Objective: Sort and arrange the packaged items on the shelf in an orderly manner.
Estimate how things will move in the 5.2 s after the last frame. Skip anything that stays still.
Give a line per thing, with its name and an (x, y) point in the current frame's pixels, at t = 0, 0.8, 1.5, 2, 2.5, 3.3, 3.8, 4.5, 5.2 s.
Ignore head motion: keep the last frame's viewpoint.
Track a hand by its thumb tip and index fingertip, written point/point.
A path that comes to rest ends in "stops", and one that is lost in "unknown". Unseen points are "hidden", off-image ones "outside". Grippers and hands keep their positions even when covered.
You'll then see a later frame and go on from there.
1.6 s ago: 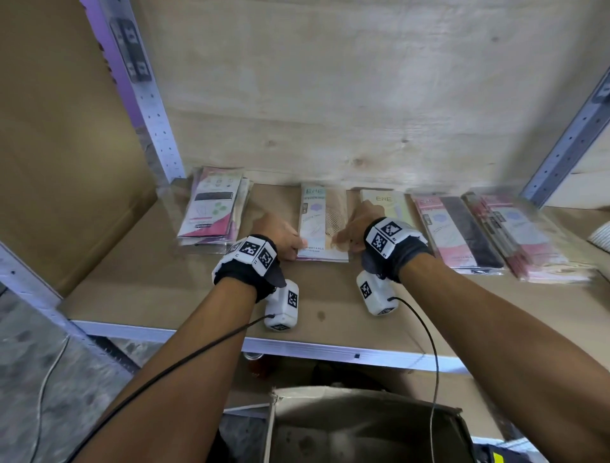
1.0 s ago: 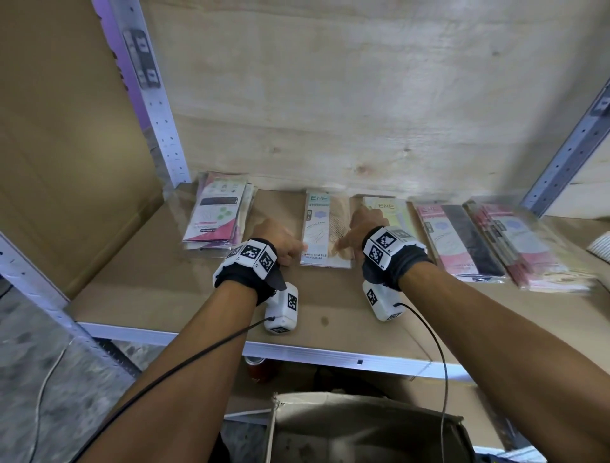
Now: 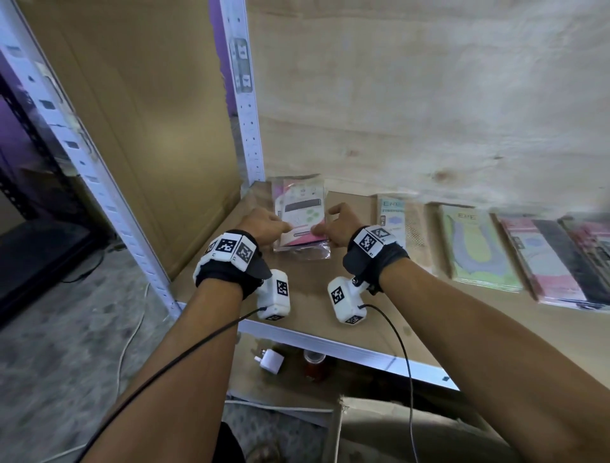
pink-label black stocking packet: (301, 214) (370, 201) (462, 251) (493, 247) (512, 243) (482, 271) (507, 272) (512, 265) (574, 250)
left hand: (292, 225)/(286, 229) (375, 175)/(366, 192) (409, 198)/(400, 219) (431, 227)/(431, 240) (464, 250)/(457, 246) (416, 212)/(411, 227) (429, 207)/(422, 234) (436, 225)/(470, 227) (514, 230)/(507, 249)
right hand: (310, 232)/(326, 219) (412, 243)/(403, 222) (526, 273)/(510, 258) (595, 232)/(560, 235) (513, 264)/(508, 244) (520, 264)/(519, 263) (539, 261)/(538, 260) (556, 270)/(541, 264) (604, 266)/(601, 260)

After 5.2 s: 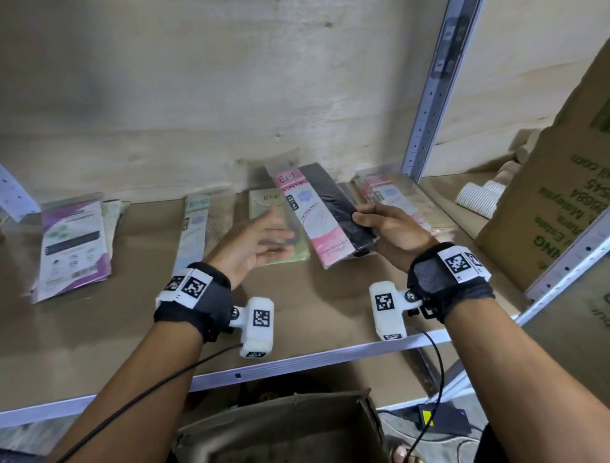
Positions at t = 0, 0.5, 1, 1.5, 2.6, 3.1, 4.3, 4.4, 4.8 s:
pink-label black stocking packet: (322, 212) (326, 208) (340, 213) (341, 216) (330, 210) stops
purple-label beige stocking packet: (72, 248) (72, 248) (72, 248) (72, 248) (72, 248) (77, 252) (151, 237) (177, 244) (252, 252)
left hand: (276, 206)/(287, 223) (317, 235)/(310, 224) (337, 236)/(320, 228) (326, 223)/(303, 216) (40, 262)/(40, 260) (38, 284)/(40, 289) (104, 221)/(108, 225) (128, 224)/(134, 224) (193, 226)/(197, 223)
right hand: (353, 218)/(350, 213) (352, 229)/(352, 215) (368, 235)/(369, 229) (362, 226)/(367, 211) (111, 252)/(104, 246) (103, 270)/(114, 263) (179, 258)/(185, 236) (212, 235)/(222, 219) (275, 253)/(279, 246)

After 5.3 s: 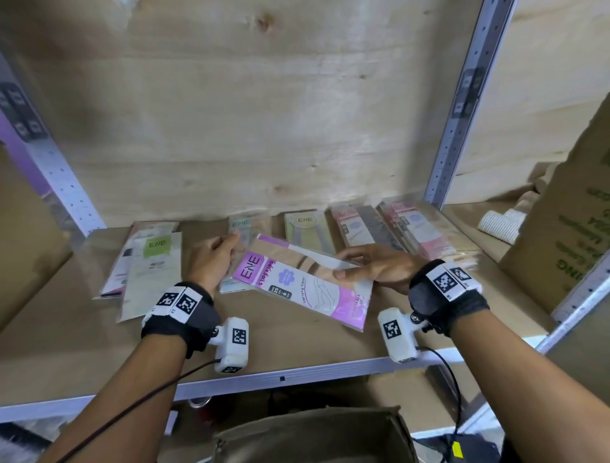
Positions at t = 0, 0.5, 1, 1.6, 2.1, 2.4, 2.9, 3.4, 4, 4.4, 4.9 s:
purple-label beige stocking packet: (305, 281) (298, 280) (296, 280) (303, 260) (288, 254) (260, 250) (231, 249) (229, 252) (226, 251) (230, 267) (230, 267)
left hand: (236, 231)/(245, 248) (229, 229)/(237, 253) (230, 233)/(234, 255) (198, 230)/(232, 249) (278, 280)/(278, 273) (247, 275)/(245, 265) (221, 268)/(220, 262) (223, 269)/(221, 262) (222, 262)/(219, 257) (146, 263)/(146, 267) (120, 291)/(122, 293)
right hand: (337, 275)/(331, 271) (335, 275)/(328, 269) (336, 272)/(327, 265) (338, 251)/(330, 250) (310, 267)/(312, 256) (292, 269)/(293, 255) (264, 265)/(273, 244) (265, 268)/(273, 251) (261, 269)/(272, 242) (232, 263)/(232, 253) (160, 287)/(180, 264)

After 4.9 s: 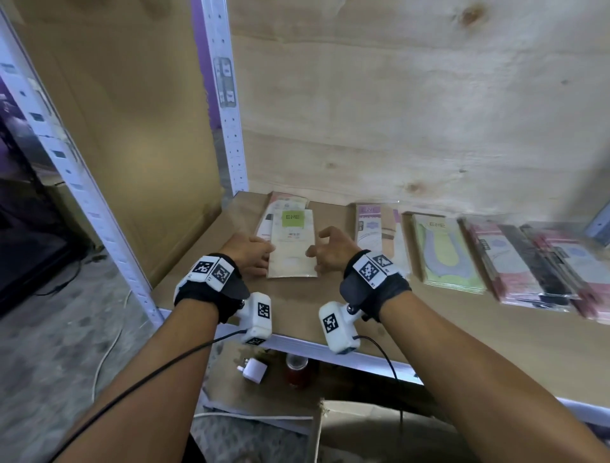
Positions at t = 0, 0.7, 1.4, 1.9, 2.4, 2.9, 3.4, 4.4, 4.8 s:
light green foot sock packet: (293, 242) (309, 231) (390, 239) (435, 265) (433, 273) (432, 265) (461, 234) (453, 249) (453, 249)
left hand: (273, 248)/(273, 251) (289, 207)/(294, 229) (368, 215)/(367, 213) (392, 222)/(391, 224) (384, 218)/(390, 232) (389, 228)/(390, 234) (447, 256)/(437, 247) (435, 261)/(426, 258) (439, 263)/(424, 257)
right hand: (306, 255)/(319, 238) (328, 238)/(327, 233) (448, 232)/(439, 224) (478, 274)/(474, 262) (482, 281)/(473, 269) (479, 278)/(468, 266) (481, 256)/(486, 247) (472, 272)/(481, 253) (472, 275)/(480, 261)

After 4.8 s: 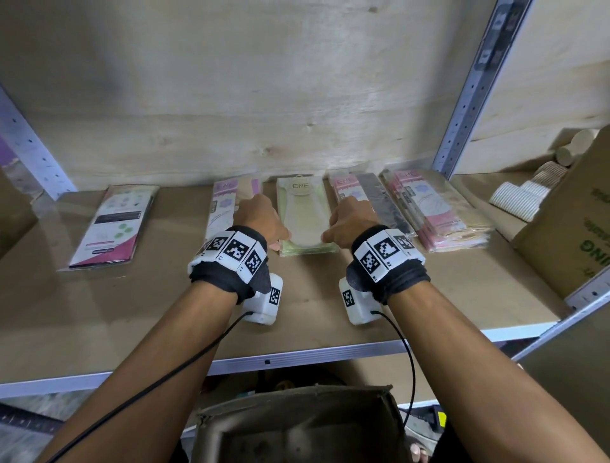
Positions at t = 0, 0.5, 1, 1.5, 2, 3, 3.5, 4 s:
pink-label black stocking packet: (114, 225) (114, 225) (114, 225) (114, 225) (132, 242) (241, 215) (276, 246) (294, 227)
left hand: (290, 232)/(279, 227) (251, 208)/(244, 199) (117, 222)/(117, 230) (85, 243)/(75, 250) (80, 283)/(91, 269) (212, 202)/(217, 199) (198, 190)/(202, 198) (213, 188)/(233, 211)
right hand: (325, 236)/(335, 218) (300, 225)/(301, 219) (242, 230)/(239, 231) (126, 240)/(123, 233) (130, 255)/(135, 248) (262, 251)/(258, 256) (313, 240)/(315, 238) (343, 210)/(336, 219)

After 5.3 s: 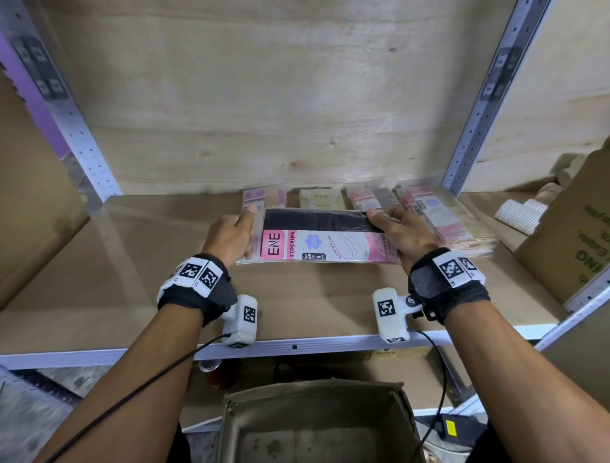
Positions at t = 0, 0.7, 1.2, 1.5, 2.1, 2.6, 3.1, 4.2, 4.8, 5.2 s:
purple-label beige stocking packet: (262, 205) (262, 205) (262, 205) (262, 205) (262, 205) (262, 205) (262, 205) (262, 205) (262, 222) (262, 223)
pink-label black stocking packet: (324, 236) (327, 208) (323, 218) (338, 218) (388, 199) (394, 211) (393, 214) (379, 214) stops
left hand: (251, 203)/(250, 239) (225, 189)/(258, 215) (320, 243)/(322, 235) (329, 248)/(332, 239) (385, 225)/(372, 220) (393, 232)/(372, 224) (387, 235)/(369, 226) (246, 212)/(242, 212) (254, 225)/(240, 225) (259, 230)/(252, 226)
right hand: (366, 211)/(370, 217) (379, 210)/(369, 217) (348, 247)/(352, 231) (353, 239)/(359, 233) (406, 218)/(412, 205) (414, 228)/(418, 223) (413, 236)/(417, 228) (364, 210)/(356, 205) (273, 223)/(289, 216) (276, 223)/(284, 219)

